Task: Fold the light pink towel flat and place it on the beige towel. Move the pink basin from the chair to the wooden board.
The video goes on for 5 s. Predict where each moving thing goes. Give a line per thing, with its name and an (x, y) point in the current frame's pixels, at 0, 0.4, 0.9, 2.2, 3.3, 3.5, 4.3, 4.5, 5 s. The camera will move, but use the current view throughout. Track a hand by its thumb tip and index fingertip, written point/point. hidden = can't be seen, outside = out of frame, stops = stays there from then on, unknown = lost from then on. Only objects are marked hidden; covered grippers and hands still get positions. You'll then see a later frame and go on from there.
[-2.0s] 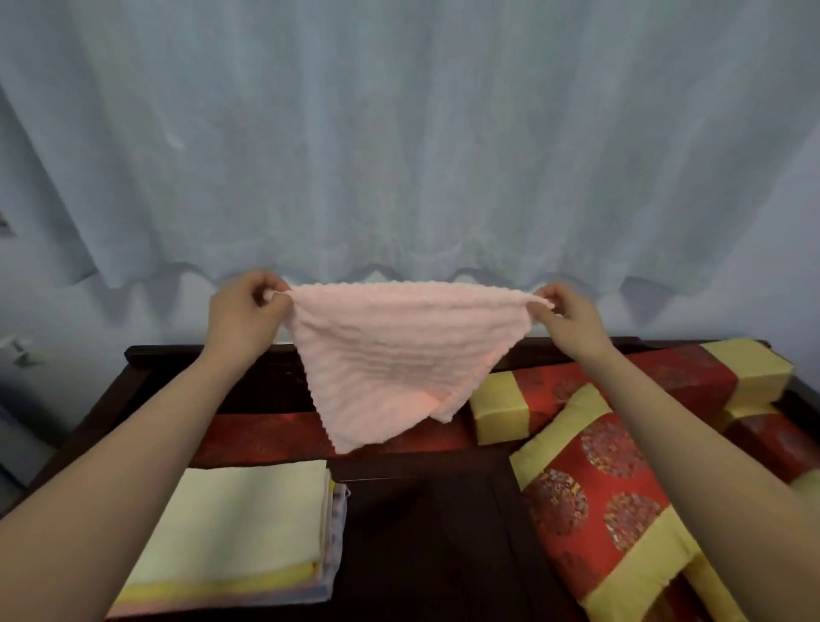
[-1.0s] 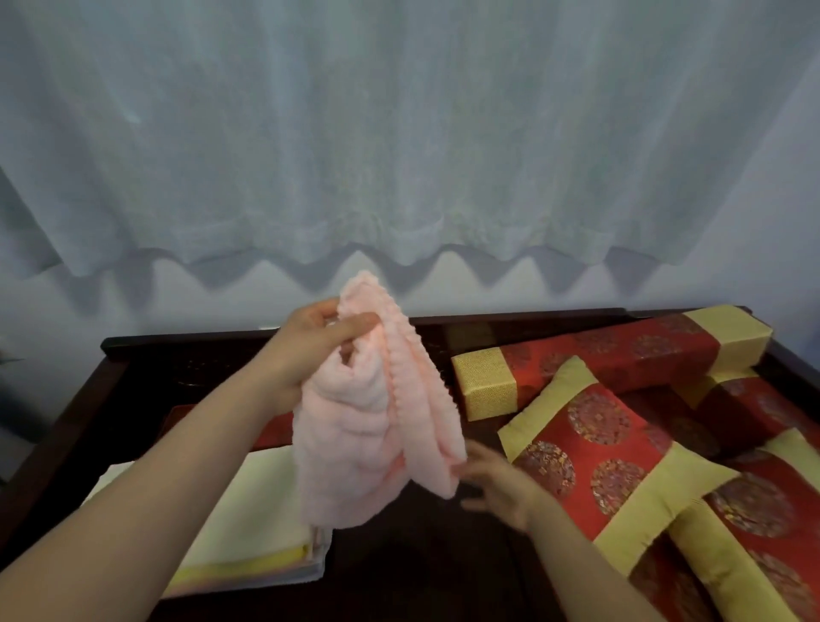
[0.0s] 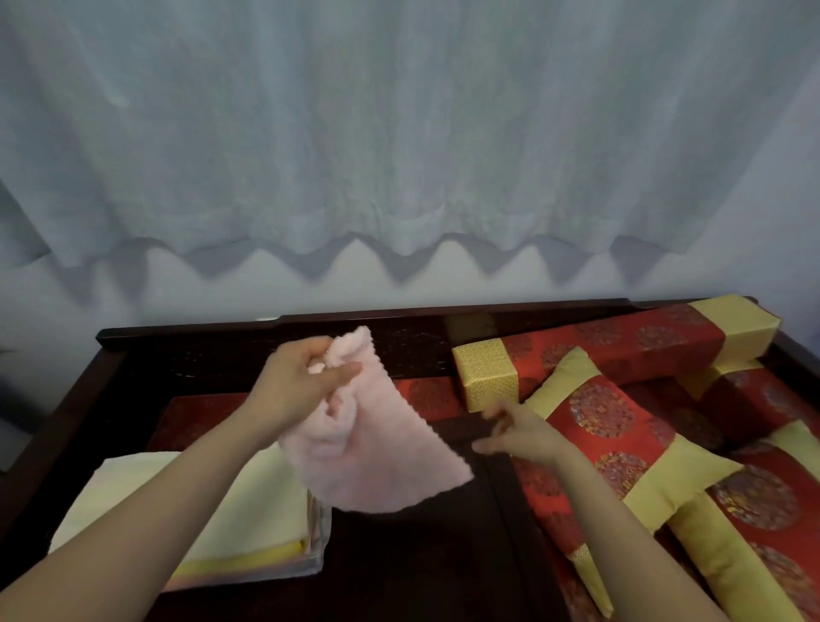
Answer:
light pink towel: (369, 436) (373, 444) (444, 377) (459, 541) (185, 509) (181, 510) hidden hidden hidden
left hand: (360, 366)/(342, 374) (407, 367)/(393, 371) (319, 363)/(331, 352) (403, 520)/(381, 520) (92, 512)/(73, 513) (104, 474)/(69, 447) outside outside outside
right hand: (471, 449)/(481, 422) (422, 360)/(420, 355) (578, 337)/(582, 339) (529, 525)/(538, 526) (277, 473)/(293, 473) (309, 463)/(324, 452) outside unknown

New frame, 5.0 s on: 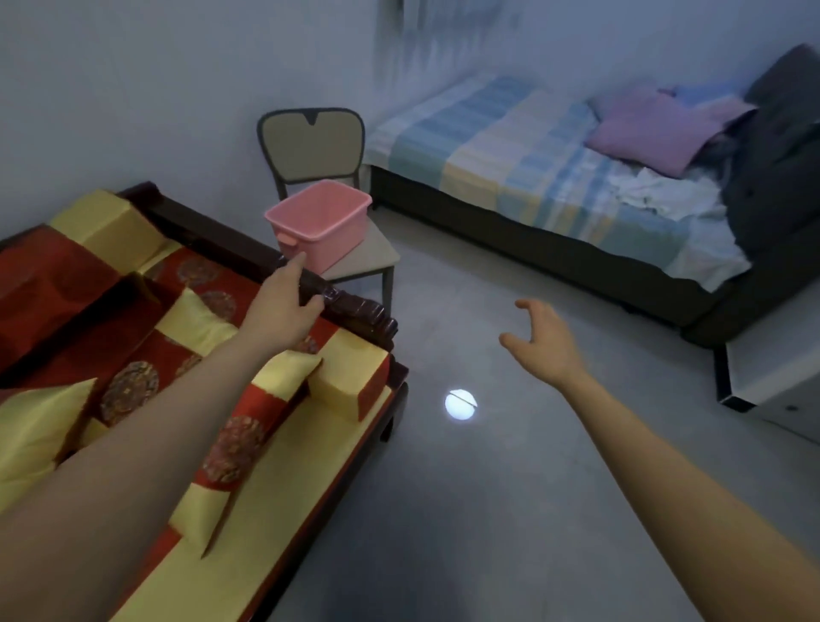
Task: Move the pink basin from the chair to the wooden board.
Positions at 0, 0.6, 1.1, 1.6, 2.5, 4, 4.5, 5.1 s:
pink plastic basin: (319, 223) (319, 223) (319, 223) (320, 217) (326, 227) (389, 411) outside outside
left hand: (319, 292)/(303, 249) (391, 187)/(372, 170) (353, 171)/(331, 165) (307, 216)/(294, 224) (283, 218)/(295, 231) (521, 460)/(525, 459) outside unknown
right hand: (502, 333)/(518, 302) (489, 179)/(490, 162) (414, 152)/(411, 143) (361, 177)/(361, 179) (348, 173)/(349, 186) (329, 297)/(330, 301) outside outside

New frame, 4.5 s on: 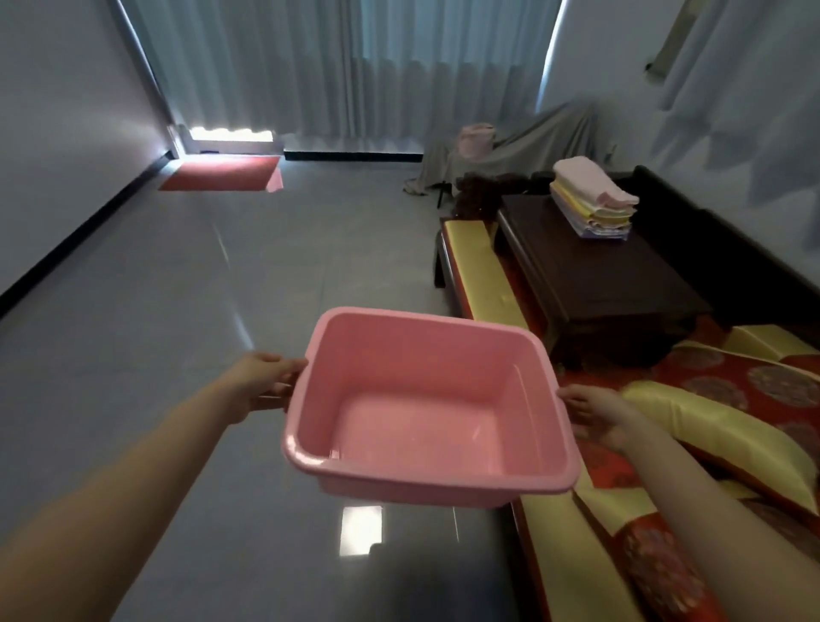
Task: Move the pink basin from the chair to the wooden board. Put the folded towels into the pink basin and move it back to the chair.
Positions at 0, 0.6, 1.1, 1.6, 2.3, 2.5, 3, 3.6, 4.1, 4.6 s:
light pink towel: (593, 181) (593, 181) (593, 181) (593, 181) (593, 181) (593, 181) (588, 179) (587, 186) (586, 174) (603, 133)
stack of folded beige, yellow and grey towels: (592, 214) (592, 214) (592, 214) (592, 214) (592, 214) (592, 214) (568, 218) (566, 217) (569, 203) (586, 163)
pink plastic basin: (429, 405) (445, 261) (540, 226) (593, 239) (602, 250) stops
left hand: (309, 363)/(306, 371) (382, 195)/(378, 202) (504, 159)/(498, 166) (577, 174)/(572, 178) (594, 173)/(588, 181) (605, 145)/(603, 151) (580, 160)/(575, 169) (580, 166)/(576, 179) (580, 150)/(577, 174) (595, 116)/(593, 127)
right hand: (555, 398)/(553, 398) (526, 258)/(525, 260) (601, 232)/(600, 233) (634, 245)/(634, 245) (675, 238)/(676, 244) (681, 175)/(687, 180) (614, 190)/(618, 205) (608, 193)/(612, 213) (608, 187)/(602, 193) (629, 142)/(630, 158)

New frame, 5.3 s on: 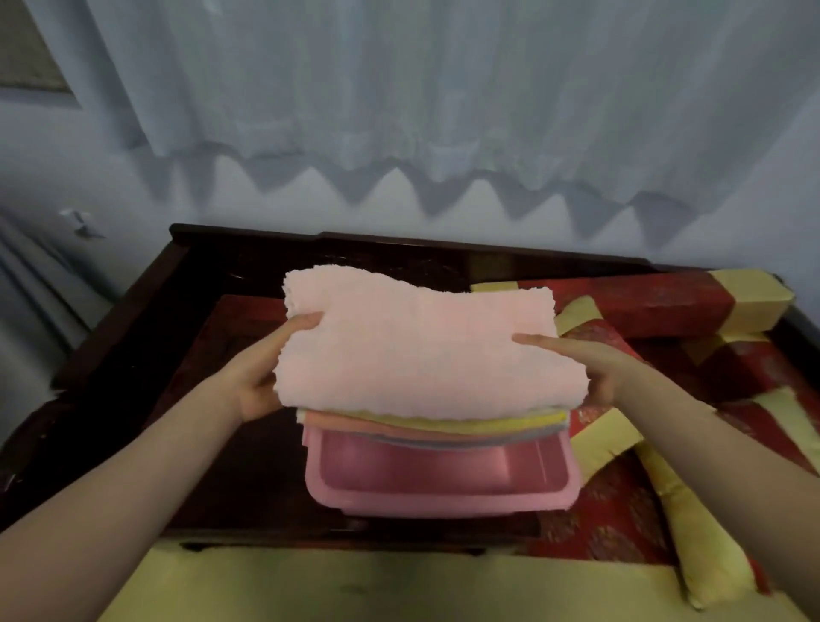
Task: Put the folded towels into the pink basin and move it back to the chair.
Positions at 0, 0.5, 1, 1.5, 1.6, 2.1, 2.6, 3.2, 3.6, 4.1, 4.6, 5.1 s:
light pink towel: (429, 349) (440, 403) (431, 433) (434, 444) (434, 442) (432, 440) (431, 441) (567, 471) outside outside outside outside
stack of folded beige, yellow and grey towels: (432, 426) (441, 465) (431, 491) (432, 458) (432, 455) (429, 453) (430, 453) (562, 483) outside outside outside outside
pink plastic basin: (439, 459) (439, 459) (439, 459) (439, 459) (439, 459) (439, 459) (435, 432) (570, 460) outside outside outside outside
left hand: (325, 330)/(345, 329) (376, 375)/(377, 387) (375, 404)/(372, 410) (361, 422)/(370, 386) (362, 422)/(370, 387) (313, 375)/(319, 397) (348, 372)/(342, 398) (474, 346)/(476, 369) outside outside outside outside
right hand: (521, 348)/(506, 352) (494, 403)/(494, 411) (485, 421)/(502, 411) (507, 420)/(503, 388) (507, 421)/(502, 385) (564, 385)/(563, 393) (560, 377)/(553, 397) (766, 498)/(760, 495) outside unknown

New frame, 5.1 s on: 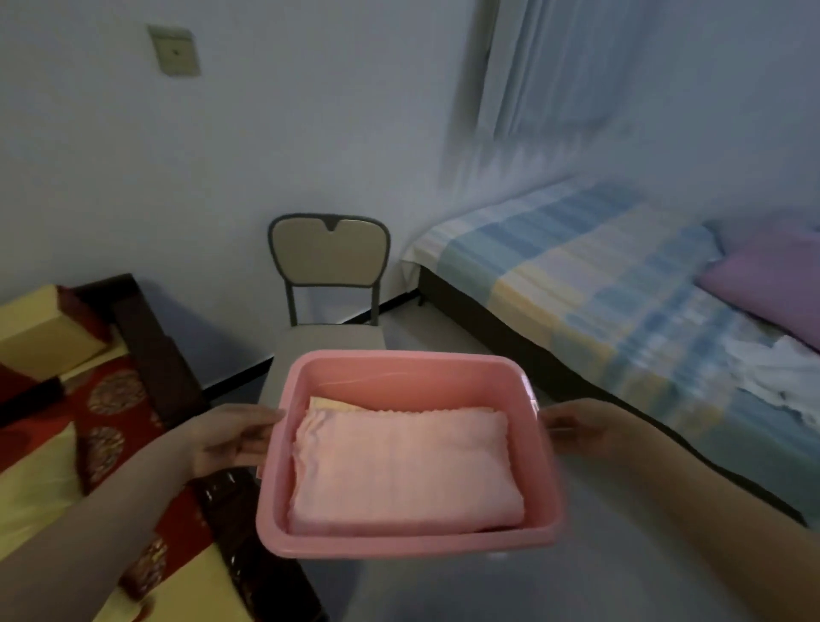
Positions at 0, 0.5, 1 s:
light pink towel: (405, 468) (346, 357) (329, 335)
stack of folded beige, yellow and grey towels: (404, 481) (346, 364) (330, 340)
pink plastic basin: (410, 454) (347, 350) (330, 331)
left hand: (285, 418)/(292, 422) (260, 334)/(262, 341) (266, 323)/(263, 328)
right hand: (539, 423)/(535, 422) (427, 317)/(425, 317) (387, 301)/(386, 298)

